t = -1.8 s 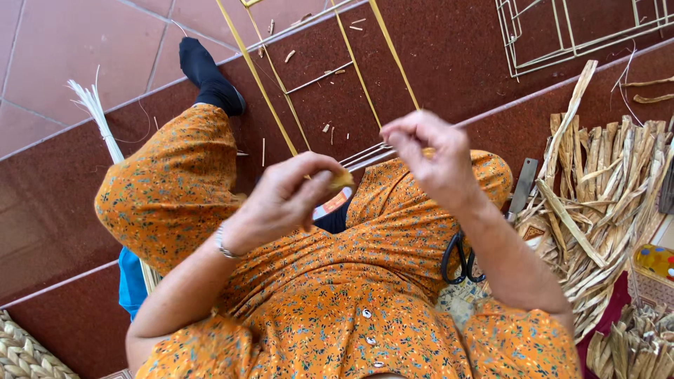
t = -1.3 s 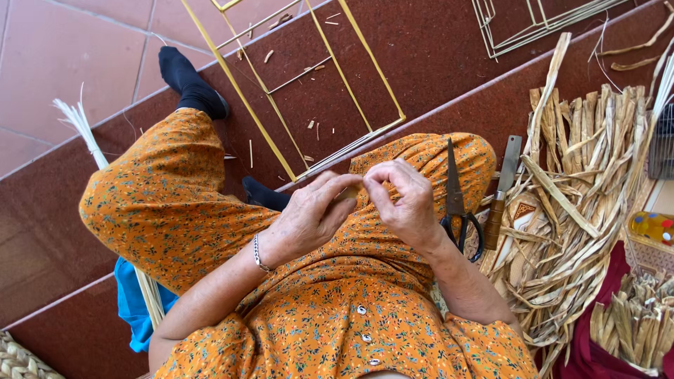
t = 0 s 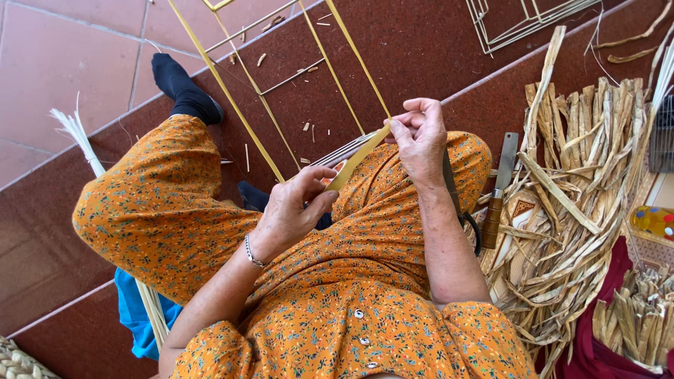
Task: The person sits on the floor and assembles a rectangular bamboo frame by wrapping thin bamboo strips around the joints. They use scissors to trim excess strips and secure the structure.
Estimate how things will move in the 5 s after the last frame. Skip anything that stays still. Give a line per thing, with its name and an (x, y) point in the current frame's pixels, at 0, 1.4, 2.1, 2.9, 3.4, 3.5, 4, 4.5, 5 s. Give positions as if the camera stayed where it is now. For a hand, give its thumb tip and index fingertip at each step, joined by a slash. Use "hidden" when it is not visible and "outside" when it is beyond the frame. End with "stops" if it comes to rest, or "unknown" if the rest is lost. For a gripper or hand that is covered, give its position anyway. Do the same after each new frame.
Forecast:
roll of yellow tape: (333, 179) (239, 193) (235, 180) hidden hidden hidden hidden (284, 183) (298, 176)
yellow-taped rectangular wire frame: (290, 74) (283, 84) (285, 76) (300, 70) (300, 68) (298, 68) (296, 68) (301, 65) (301, 65)
large black-handled scissors: (461, 214) (461, 214) (461, 214) (436, 223) (354, 217) (347, 213) (335, 206) (326, 201) (394, 217)
left hand: (334, 194)/(330, 174) (284, 187)/(277, 183) (279, 168)/(277, 173) (287, 159)/(281, 146) (281, 168)/(280, 166) (281, 168)/(281, 167) (283, 167)/(282, 167) (283, 170)/(282, 170) (301, 182)/(295, 179)
right hand: (394, 117)/(407, 103) (374, 133)/(373, 125) (443, 165)/(449, 158) (434, 246)/(435, 208) (362, 234)/(351, 210) (354, 232)/(345, 206) (338, 225)/(335, 201) (329, 220)/(325, 191) (379, 234)/(390, 191)

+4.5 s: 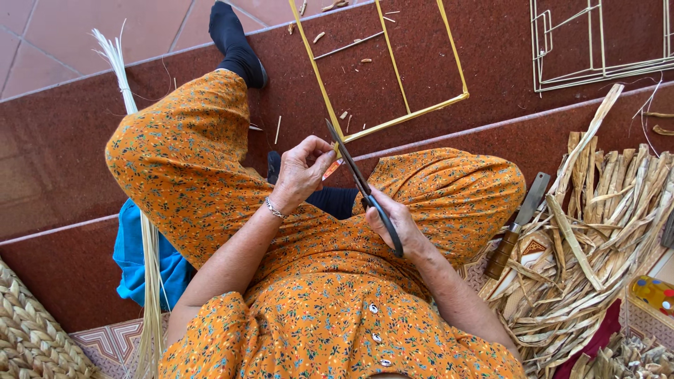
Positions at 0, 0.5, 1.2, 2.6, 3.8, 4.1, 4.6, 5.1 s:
roll of yellow tape: (330, 166) (345, 163) (379, 136) outside (434, 181) (471, 173) (461, 159) (420, 157)
yellow-taped rectangular wire frame: (377, 53) (377, 53) (372, 34) (414, 52) (463, 36) (463, 36) (458, 14) (450, 28)
large black-handled scissors: (369, 195) (445, 226) (522, 229) hidden (533, 240) stops
left hand: (332, 153)/(330, 153) (347, 169)/(343, 165) (379, 134)/(376, 132) outside (434, 204)/(456, 162) (436, 211)/(459, 181) (467, 165)/(478, 148) (421, 164)/(429, 141)
right hand: (370, 213)/(365, 185) (418, 240)/(436, 201) (496, 233)/(528, 226) (560, 81)/(514, 86) (472, 172)/(472, 169) (525, 148)/(527, 155) (550, 115)/(551, 117) (543, 108)/(567, 105)

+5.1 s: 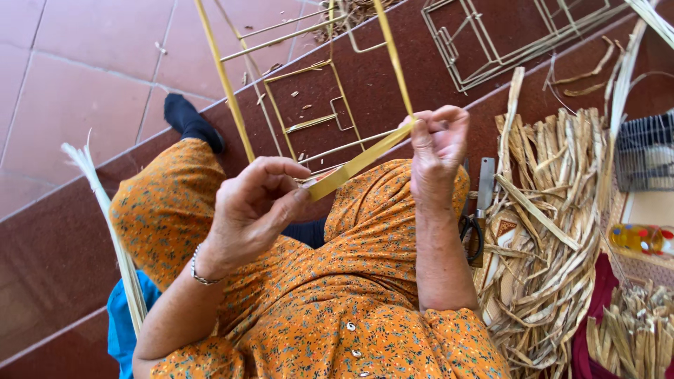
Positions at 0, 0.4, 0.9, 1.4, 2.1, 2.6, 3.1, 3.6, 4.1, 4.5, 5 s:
roll of yellow tape: (305, 189) (258, 195) (192, 185) (200, 193) (280, 175) (287, 176) (283, 164) (278, 166) (252, 198) (243, 212) (251, 214)
yellow-taped rectangular wire frame: (311, 84) (316, 89) (304, 86) (303, 83) (312, 87) (306, 80) (333, 83) (317, 106) (306, 100) (291, 100) (294, 97)
large black-handled scissors: (470, 232) (470, 232) (470, 232) (470, 232) (470, 232) (470, 232) (470, 232) (468, 222) (485, 225) (362, 261) (330, 246)
left hand: (307, 195)/(310, 174) (266, 203)/(252, 195) (255, 178)/(254, 170) (276, 181)/(261, 182) (302, 189)/(295, 181) (306, 190)/(297, 189) (297, 174)/(294, 170) (297, 183)/(287, 174) (273, 191)/(273, 177) (265, 200)/(259, 194) (273, 207)/(268, 203)
right hand: (416, 121)/(435, 113) (417, 121)/(433, 123) (410, 126)/(407, 126) (392, 134)/(395, 126) (345, 167)/(330, 161) (400, 133)/(393, 135) (425, 166)/(410, 175) (452, 238)/(464, 224) (482, 266)/(465, 219) (371, 291)/(353, 238) (327, 277)/(318, 228)

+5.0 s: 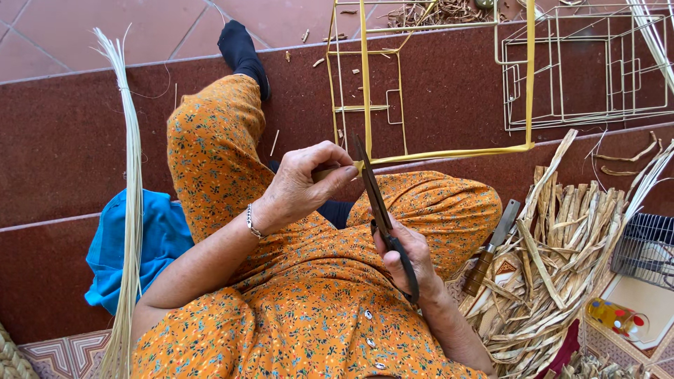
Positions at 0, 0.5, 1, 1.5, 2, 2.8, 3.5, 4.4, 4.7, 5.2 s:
roll of yellow tape: (326, 172) (352, 186) (405, 192) (425, 211) (390, 182) outside hidden hidden (382, 29) (393, 36)
yellow-taped rectangular wire frame: (432, 74) (451, 86) (451, 86) (451, 86) (451, 86) (442, 9) (444, 5) (452, 41) (429, 53) (442, 41)
large black-handled scissors: (386, 230) (519, 227) (472, 261) (475, 248) (475, 248) (475, 248) (475, 248) (475, 248) (475, 248) (483, 252)
left hand: (352, 173)/(347, 167) (352, 181)/(350, 176) (397, 201)/(405, 187) (417, 223)/(431, 205) (360, 212)/(385, 164) outside outside (415, 4)/outside (363, 8)/outside (378, 12)/outside
right hand: (384, 258)/(376, 209) (489, 240)/(521, 232) (473, 259)/(490, 250) (445, 218)/(460, 210) (460, 155)/(469, 163) outside outside (540, 18)/outside (576, 201)/(571, 201) (474, 252)/(490, 246)

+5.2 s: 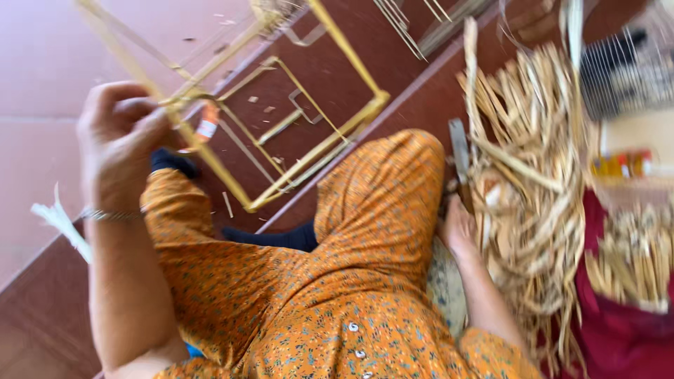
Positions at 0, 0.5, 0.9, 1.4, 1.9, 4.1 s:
roll of yellow tape: (195, 121) (185, 130) (181, 132) (185, 128) (185, 147) (107, 74)
yellow-taped rectangular wire frame: (242, 95) (244, 69) (205, 81) (193, 83) (201, 83) (240, 112)
large black-handled scissors: (451, 205) (514, 151) (323, 155) (275, 136) (292, 154) hidden
left hand: (160, 117)/(145, 101) (175, 100)/(177, 97) (173, 103)/(174, 100) (177, 100)/(176, 96) (182, 130)/(183, 128) (47, 34)/(56, 35)
right hand: (437, 215)/(448, 201) (508, 194)/(480, 154) (296, 173)/(285, 181) (209, 134)/(236, 163) (257, 171)/(263, 179) (319, 107)/(313, 94)

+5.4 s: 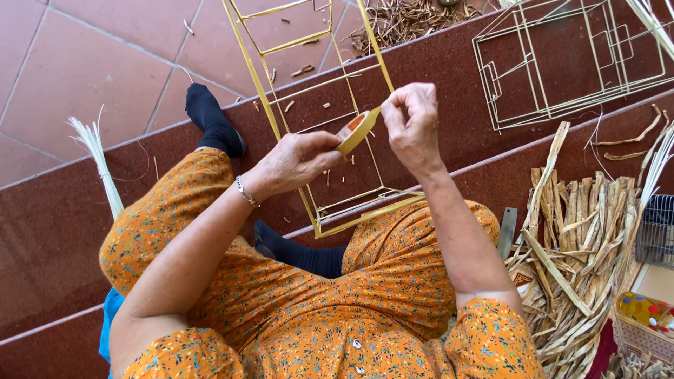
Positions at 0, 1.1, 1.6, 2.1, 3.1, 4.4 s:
roll of yellow tape: (356, 133) (337, 100) (327, 101) (272, 114) (223, 138) hidden
yellow-taped rectangular wire frame: (321, 111) (329, 104) (326, 106) (329, 106) (332, 114) (331, 100)
left hand: (340, 154)/(346, 143) (336, 91)/(334, 92) (335, 96)/(335, 94) (282, 98)/(278, 100) (281, 117)/(269, 115) (260, 117)/(260, 99)
right hand: (388, 102)/(391, 108) (394, 60)/(388, 59) (386, 61)/(387, 72) (383, 61)/(385, 74) (370, 77)/(375, 73) (279, 117)/(265, 105)

